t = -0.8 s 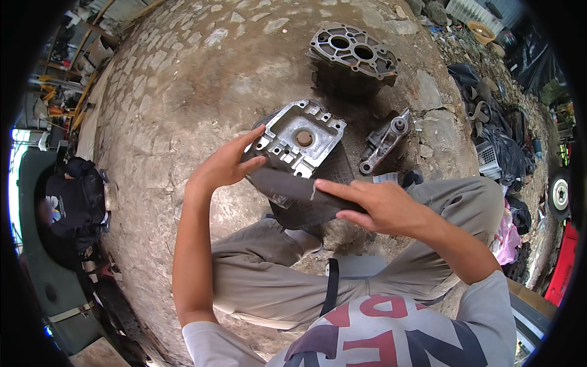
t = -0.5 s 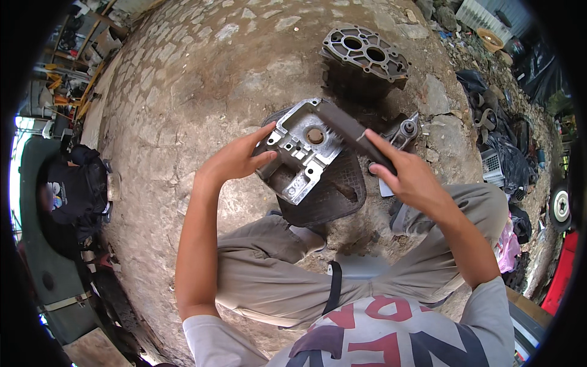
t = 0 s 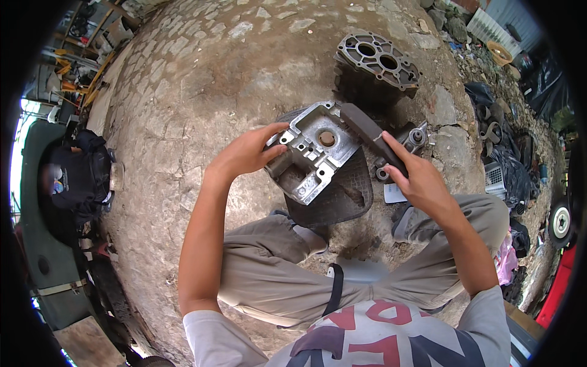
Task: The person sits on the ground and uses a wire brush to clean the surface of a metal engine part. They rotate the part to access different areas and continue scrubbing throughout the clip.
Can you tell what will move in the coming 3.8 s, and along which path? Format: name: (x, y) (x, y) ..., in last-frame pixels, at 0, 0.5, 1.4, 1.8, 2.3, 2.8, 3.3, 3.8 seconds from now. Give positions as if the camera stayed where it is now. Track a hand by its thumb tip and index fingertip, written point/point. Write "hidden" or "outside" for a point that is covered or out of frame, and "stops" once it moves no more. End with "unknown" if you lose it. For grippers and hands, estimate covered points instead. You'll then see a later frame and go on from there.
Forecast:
silver metal engine cover: (310, 152) (310, 152) (311, 153) (307, 153) (306, 149) (274, 135) (301, 148) (305, 152)
dark wooden wire brush: (374, 139) (366, 144) (365, 145) (370, 147) (386, 129) (401, 112) (371, 137) (353, 151)
left hand: (284, 149)/(287, 126) (284, 147)/(286, 127) (299, 133)/(288, 128) (305, 126)/(293, 118) (301, 117)/(295, 120) (267, 157)/(266, 150) (318, 164)/(321, 155) (282, 152)/(274, 126)
right hand: (384, 174)/(382, 134) (381, 179)/(377, 140) (383, 178)/(380, 138) (387, 176)/(383, 138) (399, 162)/(399, 122) (411, 152)/(414, 107) (389, 173)/(388, 129) (375, 188)/(366, 150)

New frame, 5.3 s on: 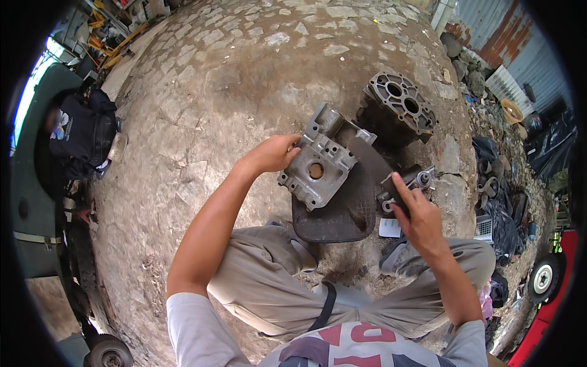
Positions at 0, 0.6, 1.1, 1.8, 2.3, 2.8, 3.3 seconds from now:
dark wooden wire brush: (382, 174) (339, 219) (332, 214) (382, 155) (390, 138) (380, 147) (384, 143)
right hand: (390, 210)/(392, 176) (367, 235)/(356, 209) (362, 234)/(351, 206) (386, 195)/(387, 159) (397, 182)/(396, 146) (388, 189)/(392, 150) (386, 188)/(390, 149)

